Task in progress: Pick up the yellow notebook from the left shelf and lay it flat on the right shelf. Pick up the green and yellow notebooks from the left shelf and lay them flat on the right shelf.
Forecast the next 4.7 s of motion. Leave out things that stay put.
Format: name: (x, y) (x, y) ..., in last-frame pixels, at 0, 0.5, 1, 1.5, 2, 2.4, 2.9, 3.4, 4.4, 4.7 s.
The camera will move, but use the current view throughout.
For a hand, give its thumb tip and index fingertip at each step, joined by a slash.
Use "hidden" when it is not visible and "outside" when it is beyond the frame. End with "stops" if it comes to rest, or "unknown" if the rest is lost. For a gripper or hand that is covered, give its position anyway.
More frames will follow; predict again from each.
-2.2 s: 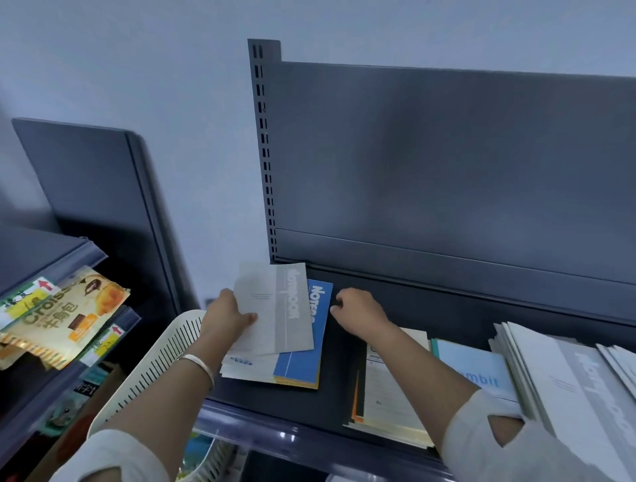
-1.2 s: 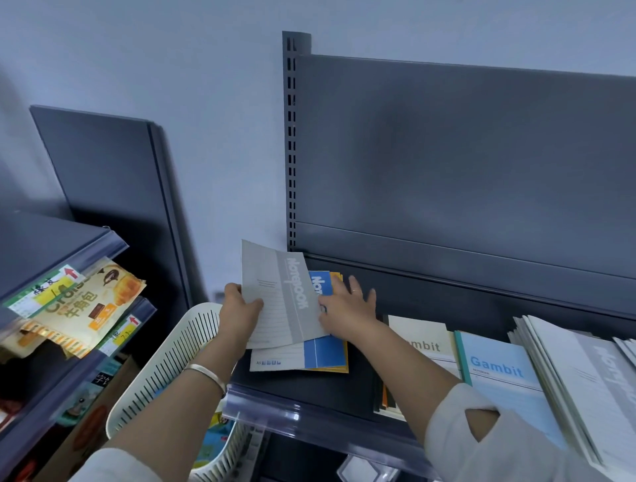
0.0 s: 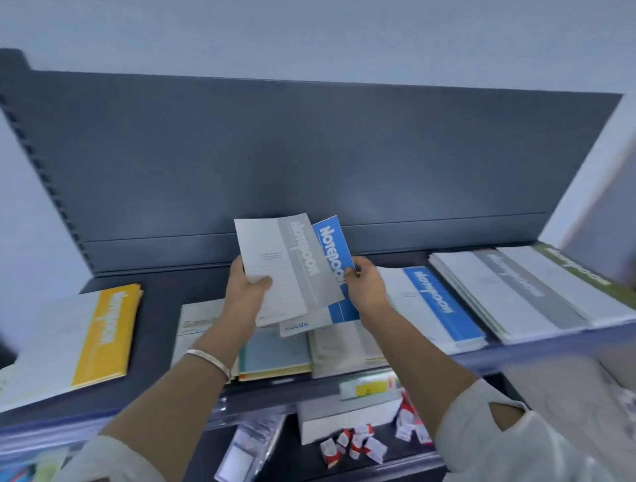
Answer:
gray-striped white notebook: (286, 266) (358, 302) (355, 309) (350, 312) stops
blue-striped white notebook: (330, 278) (411, 310) (412, 300) (423, 293) stops
yellow-striped white notebook: (75, 340) (75, 340) (75, 340) (75, 340) (75, 340) (82, 340) (102, 322) (115, 310) (268, 245) (355, 251)
yellow-striped white notebook: hidden hidden hidden hidden hidden hidden (111, 377) (133, 364) (200, 259) (297, 264)
left hand: (267, 279)/(256, 253) (340, 303)/(331, 281) (336, 313)/(332, 296) (327, 304)/(322, 293) (135, 305)/(136, 286) (56, 347)/(34, 328) (57, 341)/(48, 339) (80, 341)/(55, 337) (167, 269)/(169, 275) (270, 270)/(273, 269)
right hand: (352, 268)/(342, 263) (440, 309)/(438, 289) (420, 309)/(407, 294) (381, 296)/(368, 280) (188, 298)/(182, 283) (119, 329)/(128, 328) (146, 312)/(147, 304) (155, 294)/(160, 288) (292, 253)/(296, 251) (390, 260)/(390, 256)

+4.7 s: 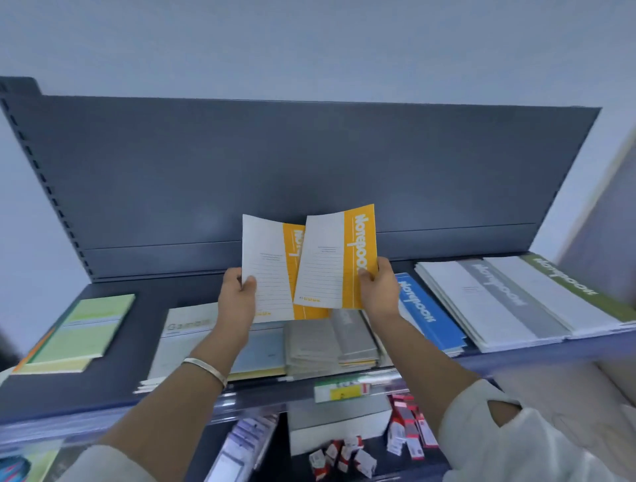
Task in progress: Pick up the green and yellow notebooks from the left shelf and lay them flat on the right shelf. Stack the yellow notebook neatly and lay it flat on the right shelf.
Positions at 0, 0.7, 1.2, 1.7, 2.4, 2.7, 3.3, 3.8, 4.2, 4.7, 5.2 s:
yellow-striped white notebook: (336, 258) (393, 313) (396, 310) (410, 309) stops
yellow-striped white notebook: (276, 270) (329, 299) (326, 311) stops
green Gambit notebook: (87, 328) (87, 328) (87, 328) (87, 328) (87, 328) (92, 328) (63, 335) (132, 287) (252, 309) (254, 319) (256, 323)
yellow Gambit notebook: (52, 367) (52, 367) (52, 367) (52, 367) (52, 367) (75, 368) (43, 375) (87, 326) (177, 310) (185, 318) (193, 331)
left hand: (248, 275)/(252, 274) (309, 298)/(307, 284) (310, 316)/(302, 296) (273, 305)/(271, 291) (65, 342)/(49, 322) (74, 347)/(50, 338) (20, 338)/(18, 354) (85, 295)/(93, 295) (155, 303)/(165, 292) (161, 309)/(168, 298) (174, 328)/(169, 320)
right hand: (364, 267)/(367, 263) (431, 314)/(423, 302) (394, 316)/(385, 312) (335, 291)/(329, 276) (124, 314)/(134, 298) (101, 323)/(96, 324) (82, 338)/(85, 332) (152, 277)/(158, 276) (269, 294)/(272, 278) (247, 347)/(232, 321) (250, 337)/(242, 323)

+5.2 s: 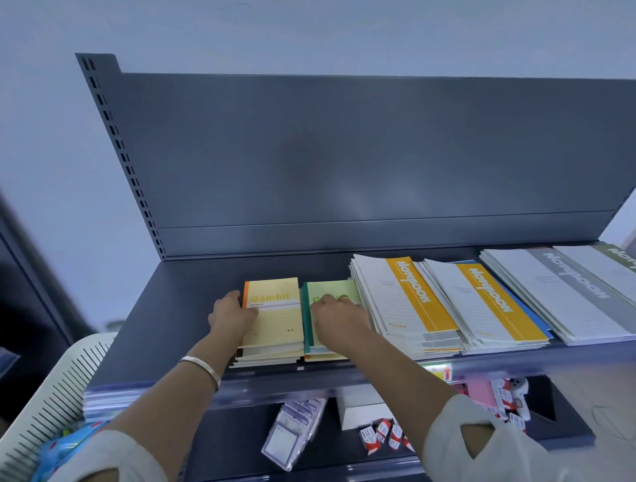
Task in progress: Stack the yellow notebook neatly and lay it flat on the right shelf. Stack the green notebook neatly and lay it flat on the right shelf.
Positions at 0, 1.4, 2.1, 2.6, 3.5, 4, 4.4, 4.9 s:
yellow-topped Gambit notebook stack: (271, 323) (226, 284) (211, 283) (214, 283) (222, 283) (180, 309) (173, 310) (172, 312)
left hand: (253, 308)/(245, 300) (224, 283)/(215, 263) (180, 237)/(193, 238) (193, 255)/(204, 250) (215, 295)/(209, 282) (170, 304)/(161, 321) (164, 302)/(160, 307) (165, 305)/(160, 308)
right hand: (330, 319)/(318, 305) (236, 279)/(248, 261) (241, 239)/(243, 233) (241, 244)/(235, 247) (232, 280)/(244, 264) (198, 294)/(203, 295) (186, 295)/(200, 294) (191, 295)/(211, 284)

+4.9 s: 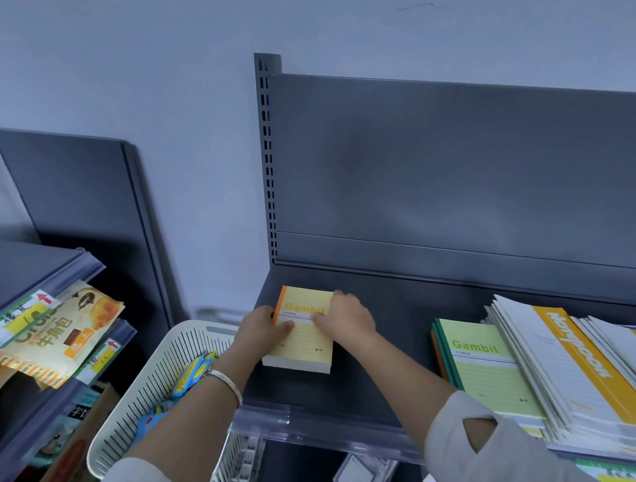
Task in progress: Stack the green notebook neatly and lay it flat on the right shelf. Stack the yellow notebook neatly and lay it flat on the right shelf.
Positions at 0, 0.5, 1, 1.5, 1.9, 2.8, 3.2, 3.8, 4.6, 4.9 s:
green-topped Gambit notebook stack: (482, 373) (482, 373) (477, 374) (482, 366) (466, 324) (469, 328) (459, 326) (404, 338) (397, 339) (396, 339)
left hand: (289, 317)/(280, 317) (325, 312)/(325, 290) (457, 353)/(446, 347) (470, 338)/(447, 334) (445, 317)/(438, 289) (436, 280)/(448, 282) (443, 294)/(437, 295) (372, 336)/(384, 335) (375, 333)/(374, 330) (372, 332)/(361, 305)
right hand: (316, 311)/(332, 302) (356, 319)/(361, 301) (497, 354)/(488, 347) (493, 339)/(490, 314) (473, 311)/(474, 291) (473, 310)/(477, 296) (464, 322)/(469, 308) (410, 316)/(414, 327) (405, 321)/(419, 331) (412, 320)/(426, 322)

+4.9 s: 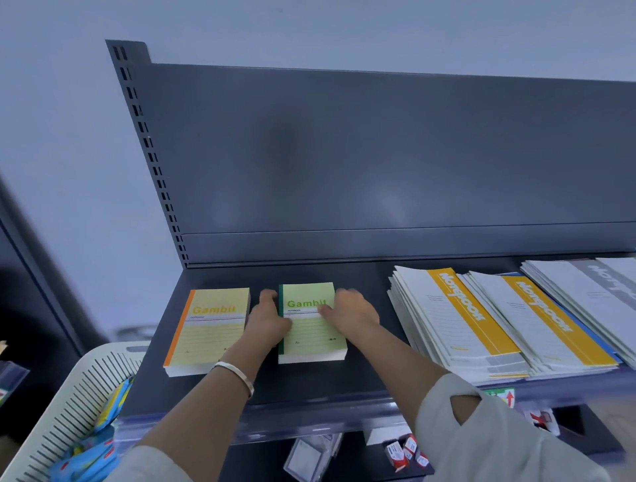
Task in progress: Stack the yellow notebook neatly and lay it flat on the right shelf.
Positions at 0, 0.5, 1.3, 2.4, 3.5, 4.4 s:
yellow-striped notebook stack: (452, 321) (452, 321) (456, 321) (464, 268) (457, 268) (449, 266)
left hand: (285, 320)/(275, 296) (379, 308)/(366, 289) (447, 302)/(428, 307) (430, 218)/(397, 204) (422, 219)/(414, 210) (442, 252)/(413, 243)
right hand: (321, 301)/(337, 300) (403, 286)/(400, 270) (463, 299)/(452, 286) (487, 233)/(466, 226) (479, 206)/(475, 210) (447, 269)/(453, 253)

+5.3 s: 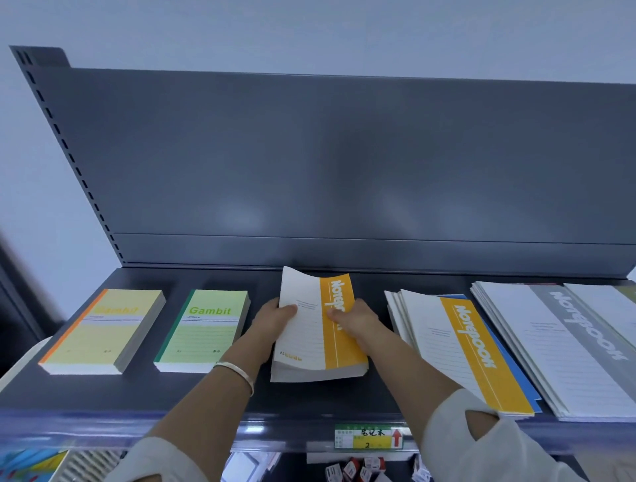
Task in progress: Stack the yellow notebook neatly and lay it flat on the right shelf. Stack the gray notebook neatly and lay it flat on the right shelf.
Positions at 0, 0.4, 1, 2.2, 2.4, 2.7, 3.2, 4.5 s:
yellow-striped notebook stack: (462, 352) (462, 352) (462, 352) (456, 349) (460, 348) (467, 308) (491, 299) (476, 299)
left hand: (294, 308)/(296, 308) (287, 310)/(290, 308) (293, 306)/(270, 285) (433, 318)/(395, 317) (435, 320)/(401, 317) (440, 279)/(416, 266) (463, 261)/(424, 237) (443, 271)/(426, 269)
right hand: (326, 307)/(344, 307) (321, 309)/(341, 309) (321, 310)/(342, 278) (454, 323)/(463, 302) (454, 323)/(467, 299) (460, 279)/(463, 278) (490, 257)/(482, 254) (467, 290)/(465, 281)

